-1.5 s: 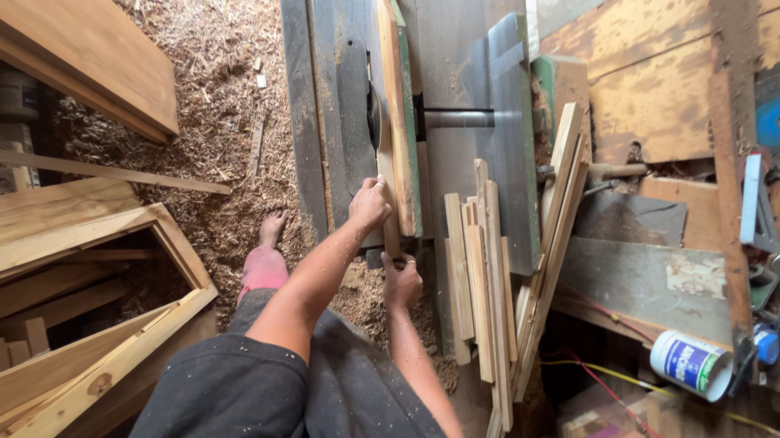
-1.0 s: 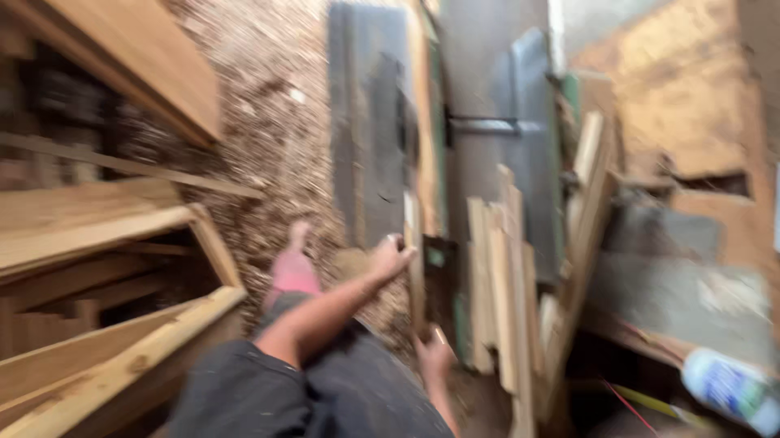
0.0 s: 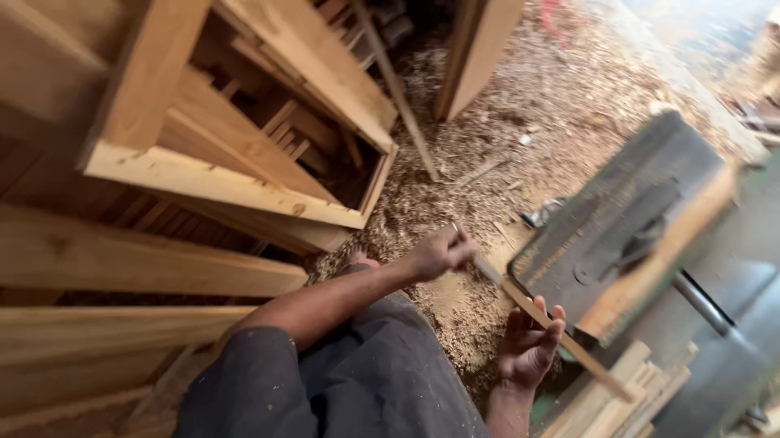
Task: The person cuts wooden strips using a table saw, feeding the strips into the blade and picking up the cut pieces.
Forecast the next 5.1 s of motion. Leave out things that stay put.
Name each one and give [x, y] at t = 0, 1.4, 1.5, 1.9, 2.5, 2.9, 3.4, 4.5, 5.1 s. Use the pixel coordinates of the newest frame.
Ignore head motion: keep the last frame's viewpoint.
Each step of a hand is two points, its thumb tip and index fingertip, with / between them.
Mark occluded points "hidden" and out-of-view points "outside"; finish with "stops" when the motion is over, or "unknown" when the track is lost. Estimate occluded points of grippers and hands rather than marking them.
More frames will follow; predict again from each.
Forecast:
short flat wooden strip: [542, 316] [439, 235] [431, 227] [407, 211] [404, 210] [402, 204] [404, 206] [411, 213] [410, 211]
rectangular wooden frame: [250, 116] [436, 276] [430, 276] [432, 256] stops
left hand: [473, 240]/[466, 245] [352, 357]/[324, 284] [349, 365]/[322, 288] [346, 348]/[331, 286] [347, 347]/[338, 289] [348, 344]/[341, 290] [350, 346]/[343, 292] [348, 348]/[343, 293] [348, 347]/[335, 279]
right hand: [557, 325]/[556, 313] [406, 263]/[415, 244] [393, 256]/[407, 235] [372, 251]/[384, 232] [368, 250]/[382, 232] [364, 248]/[379, 232] [364, 253]/[377, 233] [368, 263]/[379, 241] [368, 258]/[378, 242]

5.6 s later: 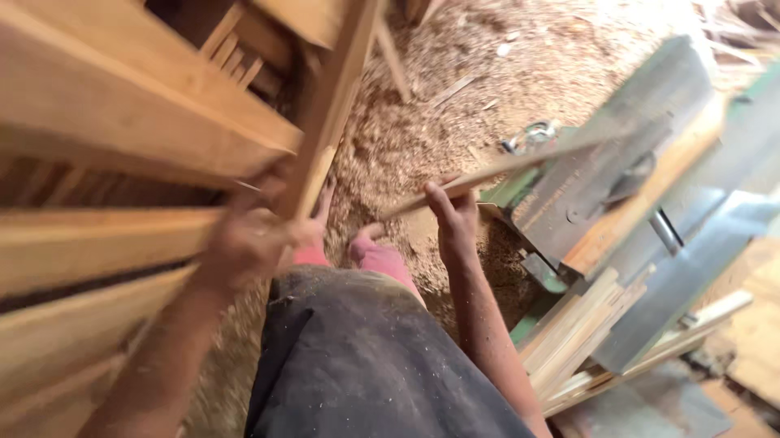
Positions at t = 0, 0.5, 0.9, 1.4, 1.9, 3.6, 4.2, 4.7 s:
short flat wooden strip: [500, 170] [499, 206] [487, 284] [514, 249] [553, 204] hidden [554, 199] [554, 199]
rectangular wooden frame: [323, 116] [203, 23] [203, 23] [203, 23] [203, 23] hidden hidden hidden
green saw fence with wooden face: [646, 195] [646, 195] [646, 195] [646, 195] [646, 195] [628, 181] [620, 184] [630, 186]
right hand: [434, 189]/[446, 178] [508, 255]/[495, 233] [546, 322]/[523, 283] [505, 311]/[501, 299] [538, 280]/[541, 273] unknown

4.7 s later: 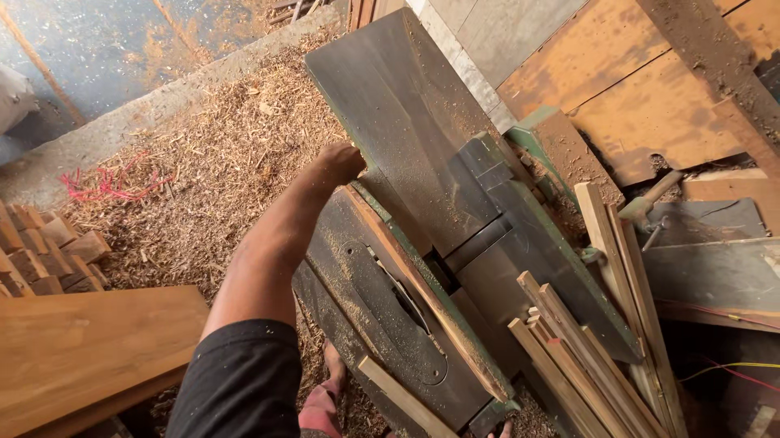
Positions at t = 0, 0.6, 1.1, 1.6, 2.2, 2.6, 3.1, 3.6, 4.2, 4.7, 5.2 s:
green saw fence with wooden face: [424, 290] [428, 293] [414, 279] [411, 280] [410, 279] [413, 284] [414, 281] [409, 278] [414, 281] [404, 281] [422, 300]
left hand: [350, 174]/[348, 172] [361, 185]/[345, 172] [348, 173]/[331, 171] [349, 171]/[335, 168] [348, 179]/[343, 168] [346, 180]/[331, 171] [353, 177]/[333, 174] [357, 173]/[343, 179] [358, 169]/[352, 168] unknown
right hand: [511, 403]/[488, 406] [513, 411]/[492, 412] [515, 417]/[490, 425] [513, 418]/[487, 429] [513, 419]/[484, 430] [513, 420]/[485, 432] [510, 420]/[486, 431] [509, 419]/outside [508, 418]/[485, 427] [512, 417]/[487, 425] outside

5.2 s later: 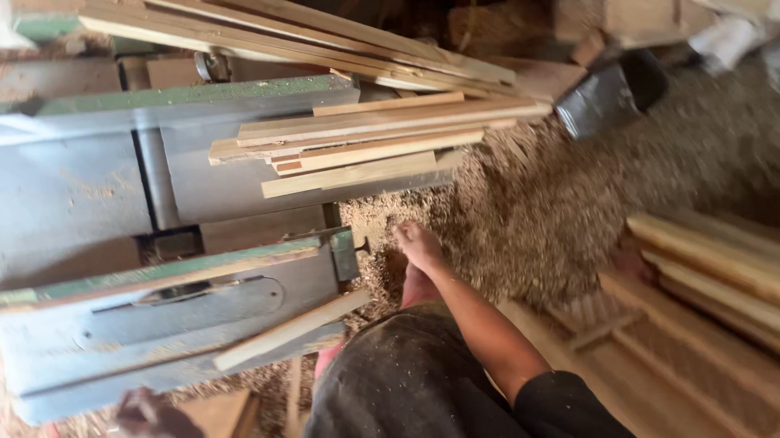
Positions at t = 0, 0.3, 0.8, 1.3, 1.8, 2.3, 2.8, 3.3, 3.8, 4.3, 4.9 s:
thin wooden push stick: hidden hidden hidden hidden hidden hidden hidden hidden [441, 63] [474, 41] [523, 171]
bundle of long wooden strips: [305, 46] [305, 46] [305, 46] [305, 46] [305, 46] [305, 46] [305, 46] [318, 31] [357, 15] outside [354, 40]
left hand: [142, 392]/[133, 394] [283, 366]/[276, 371] [324, 326]/[319, 334] [365, 289]/[352, 291] [406, 232]/[383, 224] [418, 108]/[397, 90] [417, 111]/[401, 116] [429, 101]/[409, 98] [441, 81]/[430, 85] [470, 72]/[464, 60] [502, 176]/[503, 173]
right hand: [395, 228]/[399, 230] [447, 163]/[452, 157] [543, 119]/[538, 120] [493, 96]/[488, 104] [443, 104]/[443, 86] [439, 99]/[437, 100] [421, 108]/[427, 103] [449, 97]/[437, 25] [495, 62]/outside [511, 21]/outside [464, 82]/[439, 21]

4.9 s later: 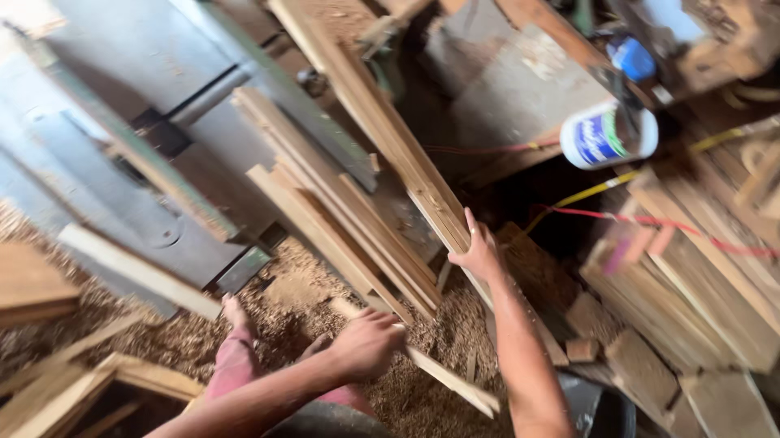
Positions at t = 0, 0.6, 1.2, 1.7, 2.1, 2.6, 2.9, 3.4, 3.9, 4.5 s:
short flat wooden strip: [140, 273] [140, 273] [140, 273] [201, 281] [208, 239] [206, 235] [197, 229] [160, 220] [144, 215] [122, 192]
thin wooden push stick: [414, 356] [251, 303] [272, 306] [278, 302] [266, 305] [222, 289] [211, 287] [243, 307] [240, 310] [218, 283]
bundle of long wooden strips: [408, 158] [381, 152] [391, 155] stops
left hand: [396, 341]/[401, 341] [249, 310]/[272, 303] [174, 317]/[172, 325] [253, 335]/[213, 315] [252, 293]/[229, 271] [257, 297]/[211, 263] [253, 295]/[199, 254] [225, 271]/[199, 237] [214, 266]/[188, 235] [179, 249]/[176, 220]
right hand: [451, 257]/[470, 204] [421, 241]/[444, 213] [295, 342]/[301, 333] [307, 339]/[298, 334] [300, 338]/[295, 308] [253, 315]/[243, 286] [244, 314]/[231, 284] [280, 335]/[272, 308] [275, 338]/[267, 308] [248, 305]/[245, 281]

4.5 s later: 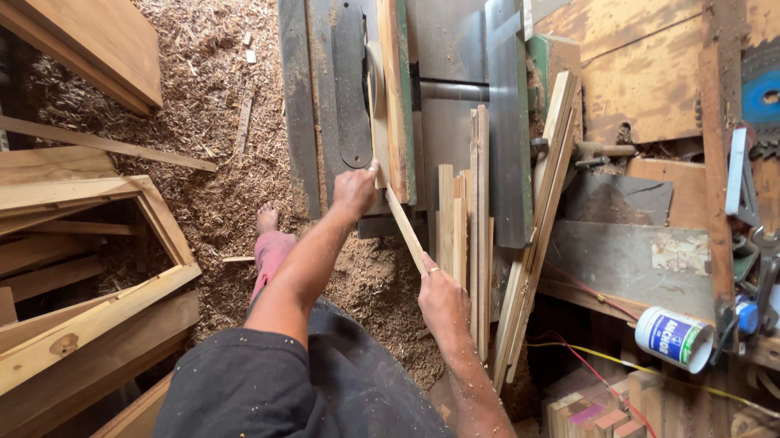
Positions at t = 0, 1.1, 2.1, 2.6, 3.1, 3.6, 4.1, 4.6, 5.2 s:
short flat wooden strip: [379, 117] [374, 102] [359, 69] [358, 52] [355, 41] [352, 23] outside outside outside
thin wooden push stick: [411, 241] [404, 226] [396, 189] [396, 171] [396, 163] [395, 148] [396, 121] [394, 98] [396, 75]
left hand: [360, 178]/[374, 157] [371, 172]/[376, 156] [341, 164]/[334, 136] [271, 197]/[265, 175] [240, 214]/[227, 203] [228, 227]/[215, 210] [227, 225]/[212, 210] [219, 223]/[203, 207] [214, 222]/[200, 207]
right hand: [427, 275]/[429, 255] [416, 263]/[423, 240] [408, 222]/[418, 201] [410, 206]/[421, 187] [410, 191]/[418, 170] [410, 178]/[418, 158] [411, 148]/[417, 128] [411, 125]/[417, 106] [415, 99]/[420, 78]

